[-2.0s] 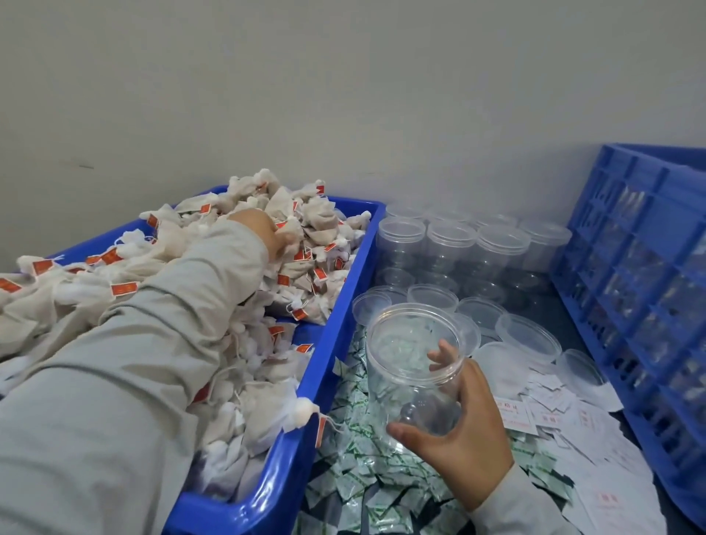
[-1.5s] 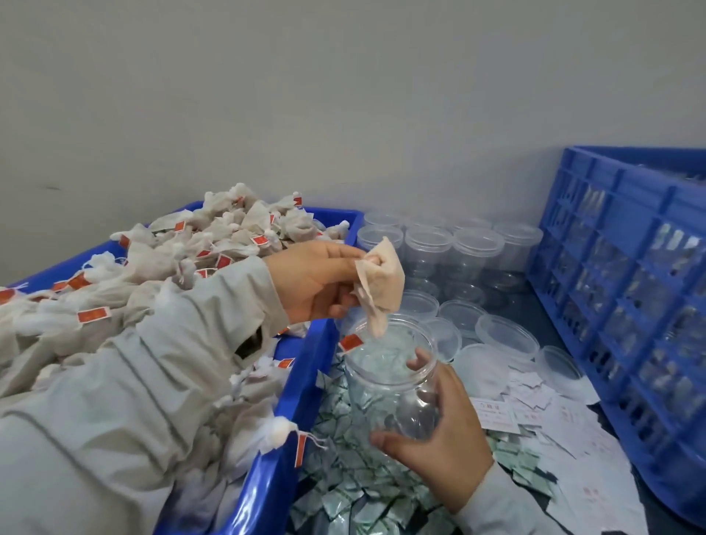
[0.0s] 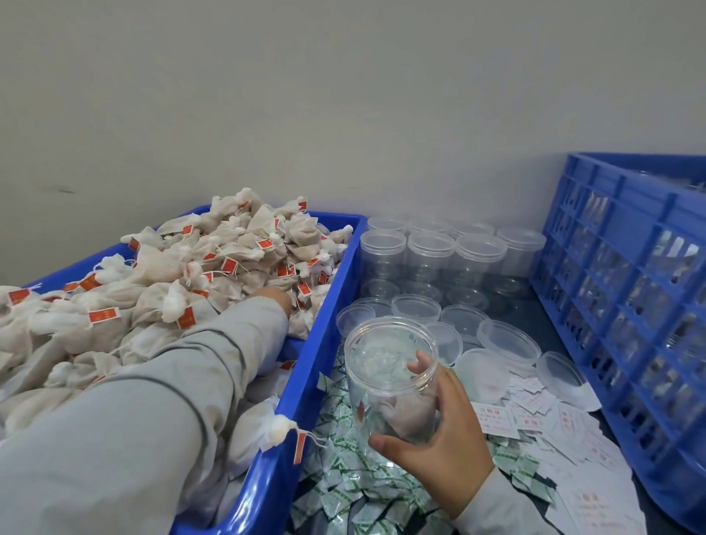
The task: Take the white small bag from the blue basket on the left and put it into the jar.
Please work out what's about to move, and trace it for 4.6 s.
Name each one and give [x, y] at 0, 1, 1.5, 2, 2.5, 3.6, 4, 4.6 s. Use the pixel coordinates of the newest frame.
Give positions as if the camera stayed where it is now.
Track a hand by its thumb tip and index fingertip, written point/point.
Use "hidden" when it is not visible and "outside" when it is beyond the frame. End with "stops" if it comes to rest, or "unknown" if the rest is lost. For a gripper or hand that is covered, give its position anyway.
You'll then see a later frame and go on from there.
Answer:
small white bag with red tag: [406, 410] [407, 416] [423, 413] [423, 415] [423, 413] hidden hidden hidden
small white bag with red tag: hidden [390, 354] [393, 409] [391, 413] [393, 413] hidden hidden hidden
small white bag with red tag: hidden hidden hidden hidden [321, 262] [377, 394] stops
left hand: [277, 311]/[276, 302] [391, 345]/[405, 323] [296, 285]/[309, 279] [314, 307]/[317, 302] [323, 228]/[329, 231] [312, 267]/[350, 264] [296, 329]/[309, 305] [308, 293]/[304, 300]
right hand: [366, 454]/[401, 360] [364, 448]/[398, 361] [375, 444]/[404, 361] [371, 448]/[398, 361] [367, 451]/[404, 357] [372, 451]/[401, 359] [377, 440]/[399, 360] [378, 444]/[400, 359]

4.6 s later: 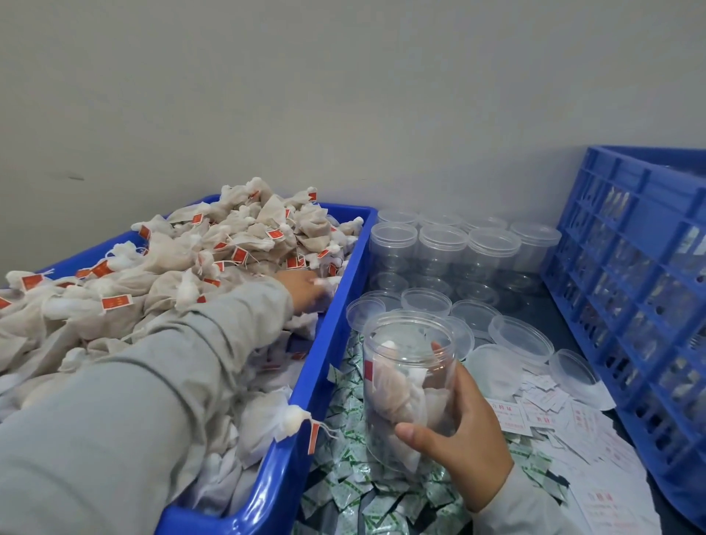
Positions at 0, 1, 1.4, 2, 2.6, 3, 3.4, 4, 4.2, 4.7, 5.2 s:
transparent plastic jar: [409, 388] [406, 388] [407, 393] [407, 392] [411, 385] [408, 391] [407, 392] [420, 381] [450, 365] [442, 355] [407, 316]
small white bag with red tag: [324, 289] [412, 362] [415, 366] [413, 366] [419, 361] hidden hidden hidden hidden hidden hidden
small white bag with red tag: hidden hidden hidden hidden [371, 248] [417, 335] [407, 384] [424, 383] [455, 366] [445, 350] [411, 305]
left hand: [318, 284]/[314, 291] [397, 323]/[417, 309] [294, 308]/[307, 297] [308, 324]/[309, 306] [373, 252]/[367, 236] [425, 345]/[416, 314] [406, 369]/[406, 380] [438, 328]/[424, 353] [465, 322]/[457, 241] [468, 386]/[450, 296] [447, 324]/[403, 256]
right hand: [392, 438]/[414, 353] [387, 438]/[416, 343] [393, 440]/[417, 346] [391, 446]/[411, 351] [393, 433]/[431, 340] [388, 439]/[423, 345] [383, 450]/[420, 346] [392, 430]/[440, 334] [416, 407]/[464, 331] [403, 412]/[443, 324] [414, 413]/[421, 357]

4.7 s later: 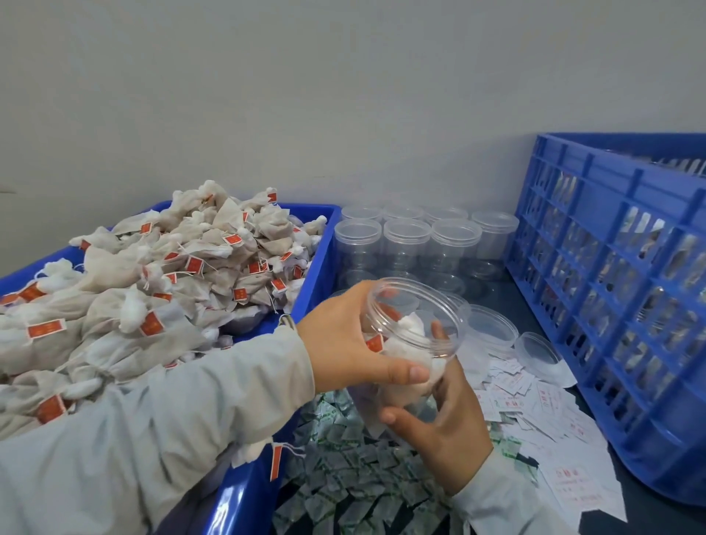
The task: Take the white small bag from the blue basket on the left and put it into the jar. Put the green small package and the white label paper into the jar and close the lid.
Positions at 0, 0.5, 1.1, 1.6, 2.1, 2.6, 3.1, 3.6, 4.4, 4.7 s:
transparent plastic jar: [405, 353] [369, 315] [367, 315] [369, 315] [369, 317] [374, 328] [375, 339] stops
clear plastic lid: hidden [416, 405] [406, 425] stops
small white bag with red tag: [407, 347] [372, 304] [370, 304] [372, 304] [373, 307] [378, 315] [380, 325] [382, 316] [382, 323] hidden
small green packet: hidden hidden hidden hidden hidden [470, 344] [400, 310] hidden hidden hidden
white label paper: hidden hidden hidden hidden hidden hidden hidden hidden [448, 283] [376, 328]
left hand: [431, 383]/[412, 291] [407, 320]/[363, 254] [398, 317]/[359, 250] [397, 321]/[361, 252] [401, 327]/[362, 257] [407, 341]/[375, 263] [405, 365]/[383, 276] [412, 355]/[382, 272] [407, 360]/[383, 275] [401, 367]/[384, 279]
right hand: [368, 416]/[404, 320] [387, 412]/[391, 354] [457, 373]/[443, 350] [431, 383]/[437, 367] [441, 369]/[441, 370] [477, 341]/[488, 344] [412, 297]/[419, 272] [480, 382]/[475, 376] [457, 287]/[448, 296] [373, 309]/[374, 305]

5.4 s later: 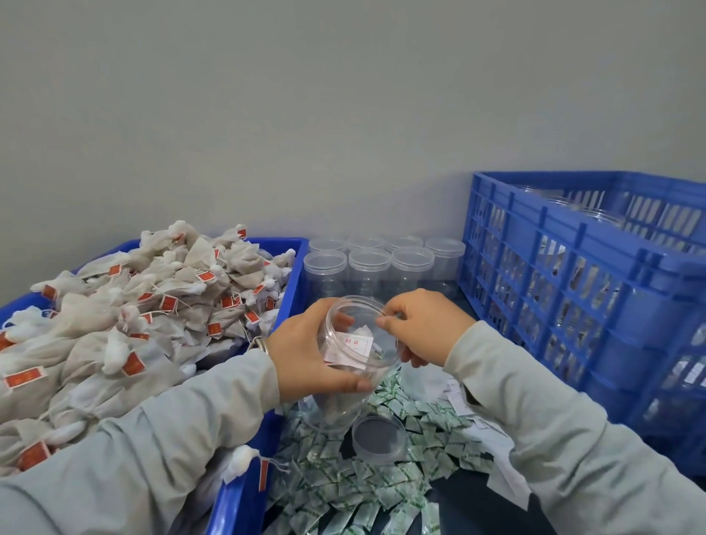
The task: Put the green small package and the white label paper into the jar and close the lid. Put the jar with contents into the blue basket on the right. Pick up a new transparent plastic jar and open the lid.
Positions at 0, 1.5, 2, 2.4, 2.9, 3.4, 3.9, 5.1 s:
transparent plastic jar: [354, 355] hidden hidden [653, 249] [653, 249] hidden hidden hidden
transparent plastic jar: [410, 276] [410, 276] [410, 276] [410, 276] [410, 276] [410, 276] [411, 280] [382, 372]
clear plastic lid: [413, 258] [413, 258] [413, 258] [413, 258] [413, 258] [413, 258] [414, 258] [373, 343]

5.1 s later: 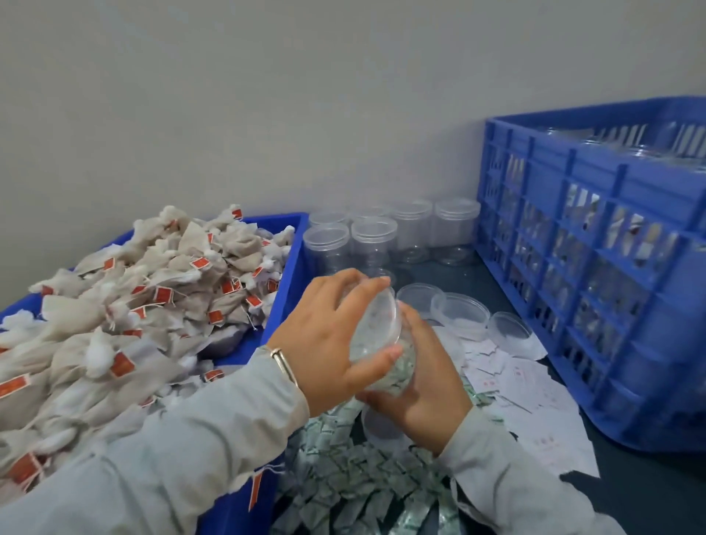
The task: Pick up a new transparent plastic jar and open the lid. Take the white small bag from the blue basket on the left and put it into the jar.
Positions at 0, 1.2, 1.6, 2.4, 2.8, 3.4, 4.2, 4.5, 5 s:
transparent plastic jar: [388, 355] [428, 309] [365, 341] [344, 367] stops
clear plastic lid: [373, 327] [355, 332] hidden hidden hidden hidden hidden hidden hidden
small white bag with red tag: hidden hidden hidden hidden [252, 304] [343, 319] [357, 397] stops
left hand: [402, 346]/[386, 278] [339, 307]/[320, 258] [251, 264]/[255, 249] unknown
right hand: [346, 393]/[378, 303] [393, 353]/[453, 284] [324, 392]/[379, 310] [311, 425]/[365, 326] [314, 427]/[363, 326] [313, 416]/[360, 328] [306, 424]/[365, 323] [307, 429]/[362, 324] [310, 423]/[361, 325]

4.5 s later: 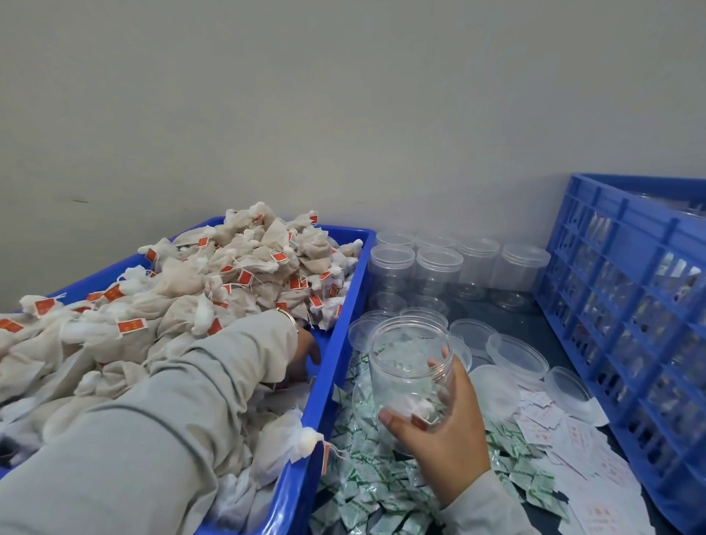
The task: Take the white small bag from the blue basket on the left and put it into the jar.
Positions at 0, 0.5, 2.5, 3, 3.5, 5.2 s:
small white bag with red tag: [416, 410] [414, 413] [395, 417] stops
small white bag with red tag: hidden hidden hidden [301, 360] [340, 285] [391, 371]
left hand: [301, 359]/[306, 347] [306, 365]/[292, 361] unknown
right hand: [369, 427]/[431, 344] [367, 425]/[427, 345] [364, 429]/[418, 348] stops

